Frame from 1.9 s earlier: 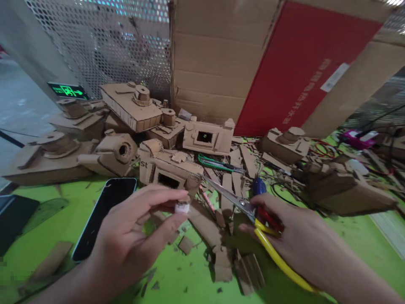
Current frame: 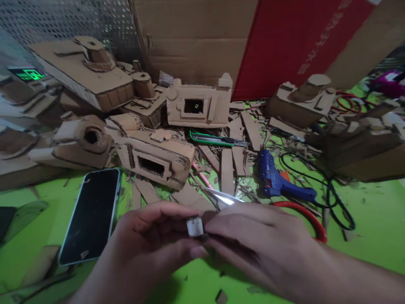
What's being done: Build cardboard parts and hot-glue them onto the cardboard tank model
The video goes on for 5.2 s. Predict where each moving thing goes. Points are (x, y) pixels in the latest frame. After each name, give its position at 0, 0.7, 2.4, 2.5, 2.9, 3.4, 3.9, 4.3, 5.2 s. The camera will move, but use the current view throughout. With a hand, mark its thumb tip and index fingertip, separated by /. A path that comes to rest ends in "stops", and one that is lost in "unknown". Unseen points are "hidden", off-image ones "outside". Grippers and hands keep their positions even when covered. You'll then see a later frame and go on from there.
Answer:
blue hot glue gun: (273, 178) (273, 178) hidden (353, 175) (281, 188) (282, 185) (280, 184) (288, 184) (295, 185)
small white cardboard cylinder: (195, 226) (197, 231) (187, 232) (189, 229) (197, 233) hidden hidden hidden (200, 214)
small brown cardboard piece: (223, 245) (223, 245) (223, 245) (223, 245) (223, 245) (223, 245) (230, 245) (220, 232) (212, 218)
left hand: (204, 239)/(202, 218) (202, 254)/(195, 221) (174, 233)/(186, 232) (178, 230)/(192, 227) (193, 237)/(204, 226) (197, 269)/(230, 260) (235, 263)/(237, 251) (215, 247)/(226, 241) (196, 218)/(201, 203)

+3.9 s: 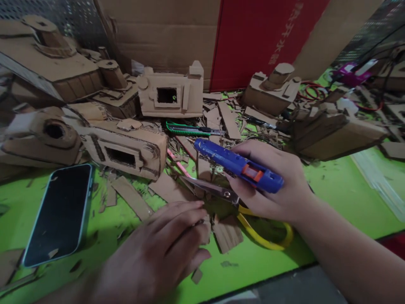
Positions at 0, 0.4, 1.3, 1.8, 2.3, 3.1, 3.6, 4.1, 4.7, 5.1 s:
blue hot glue gun: (238, 165) (244, 165) (254, 167) (261, 197) (254, 209) (255, 204) (253, 211) (253, 212) (254, 207) (258, 207)
small white cardboard cylinder: hidden hidden (169, 201) (154, 185) (156, 188) stops
small brown cardboard piece: (204, 230) (193, 218) (174, 203) stops
left hand: (204, 244)/(208, 233) (187, 231)/(195, 224) (166, 206)/(169, 191) (152, 188)/(155, 201) (158, 190)/(158, 180) (155, 188)/(156, 183) (157, 188)/(156, 184) (161, 192)/(158, 182) (157, 190)/(155, 179) (159, 192)/(157, 180)
right hand: (233, 177)/(231, 165) (233, 176)/(232, 162) (230, 178)/(228, 160) (227, 213)/(226, 200) (220, 227)/(224, 214) (222, 220)/(236, 214) (222, 225)/(228, 219) (218, 230)/(229, 222) (223, 222)/(236, 216) (222, 226)/(239, 218)

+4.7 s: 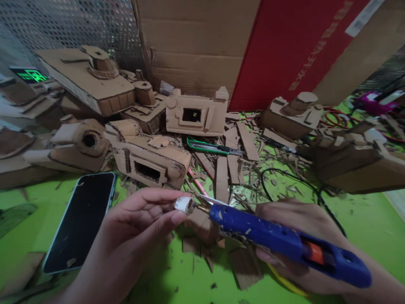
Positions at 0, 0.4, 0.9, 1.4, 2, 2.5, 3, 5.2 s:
blue hot glue gun: (286, 241) (291, 243) (285, 239) (289, 245) (291, 209) (260, 187) (260, 186) (248, 187)
small white cardboard cylinder: (184, 204) (186, 206) (187, 208) (186, 207) (187, 207) (205, 227) hidden (190, 225)
small brown cardboard piece: (201, 225) (201, 225) (201, 225) (201, 225) (201, 225) (201, 225) (201, 225) (196, 236)
left hand: (186, 210)/(183, 198) (187, 212)/(184, 198) (182, 216)/(182, 201) (183, 213)/(183, 198) (186, 214)/(185, 207) (190, 232)/(212, 225) (187, 229)/(220, 219) (195, 248)/(197, 224)
right hand: (250, 253)/(267, 249) (251, 259)/(270, 253) (249, 253)/(269, 250) (252, 262)/(271, 254) (262, 215)/(280, 220) (270, 195)/(261, 174) (260, 195)/(249, 183) unknown

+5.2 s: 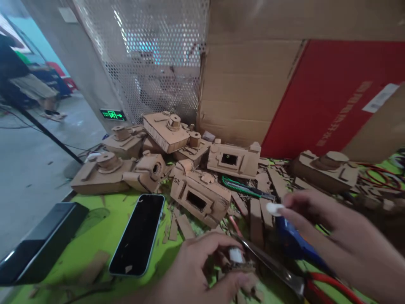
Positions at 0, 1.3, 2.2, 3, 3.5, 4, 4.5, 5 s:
scissors with red and yellow handles: (295, 283) (290, 274) (364, 268) (263, 257) (272, 267) (281, 263) (288, 253) (274, 264)
small white cardboard cylinder: (236, 255) (231, 237) (219, 220) (210, 214) (220, 234) (222, 229) (218, 217) (221, 225)
small brown cardboard piece: (242, 268) (230, 248) (215, 230) (212, 225) (224, 243) (224, 241) (219, 228) (225, 237)
left hand: (243, 278)/(242, 256) (239, 257)/(232, 233) (226, 232)/(217, 206) (224, 227)/(211, 211) (224, 249)/(223, 223) (235, 246)/(226, 222) (232, 232)/(218, 213) (226, 245)/(225, 219)

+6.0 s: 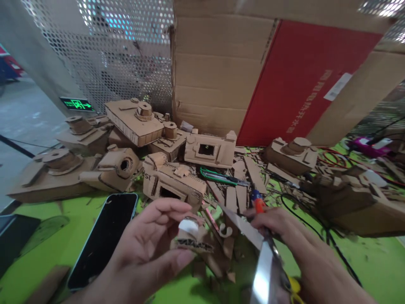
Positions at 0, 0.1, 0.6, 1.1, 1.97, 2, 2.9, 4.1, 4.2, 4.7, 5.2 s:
scissors with red and yellow handles: (269, 249) (266, 250) (245, 248) (257, 250) (249, 255) (248, 255) (265, 238) (267, 238) (268, 237) (247, 251) (259, 237)
small white cardboard cylinder: (189, 227) (187, 227) (189, 222) (190, 228) (190, 230) (190, 229) (191, 225) (197, 233) (196, 233) (195, 230) (194, 223)
small brown cardboard piece: (192, 243) (192, 241) (197, 233) (194, 239) (193, 245) (194, 245) (192, 237) (197, 245) (196, 244) (196, 240) (195, 234)
left hand: (196, 252)/(191, 219) (197, 250)/(192, 218) (201, 245)/(193, 221) (204, 239)/(195, 217) (201, 251)/(187, 221) (202, 251)/(187, 221) (205, 242)/(194, 219) (206, 253)/(200, 223) (204, 250)/(199, 218) (203, 244)/(197, 222) (202, 239)/(196, 215)
right hand: (260, 288)/(251, 226) (255, 279)/(248, 229) (250, 255)/(242, 229) (270, 249)/(254, 241) (241, 272)/(241, 233) (241, 273)/(241, 235) (251, 266)/(256, 236) (251, 253)/(259, 239) (252, 259)/(257, 231) (243, 258)/(244, 235) (253, 245)/(259, 240)

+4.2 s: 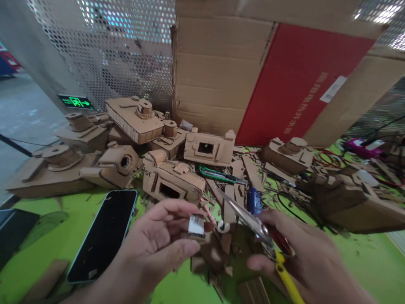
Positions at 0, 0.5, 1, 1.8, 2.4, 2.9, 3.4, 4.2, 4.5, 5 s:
scissors with red and yellow handles: (265, 231) (244, 244) (256, 232) (244, 244) (255, 241) (246, 244) (265, 238) (244, 247) (246, 250) (267, 242)
small white cardboard cylinder: (196, 225) (195, 222) (194, 217) (192, 222) (192, 215) (192, 227) (193, 222) (194, 227) (194, 225) (190, 222)
small brown cardboard piece: (196, 236) (196, 232) (195, 227) (194, 232) (191, 226) (192, 229) (193, 233) (194, 235) (192, 235) (189, 233)
left hand: (203, 240)/(199, 212) (202, 236)/(196, 216) (201, 232)/(196, 209) (202, 241)/(196, 213) (200, 231)/(193, 209) (195, 240)/(192, 206) (197, 234)/(195, 214) (197, 242)/(194, 211) (200, 241)/(197, 212) (198, 237)/(198, 214)
right hand: (249, 252)/(254, 226) (241, 250)/(241, 230) (250, 239)/(256, 234) (241, 247)/(241, 232) (242, 251)/(248, 228) (242, 248)/(242, 233) (255, 242)/(257, 235) (237, 261)/(238, 241) (241, 261)/(247, 252) (258, 278)/(252, 236)

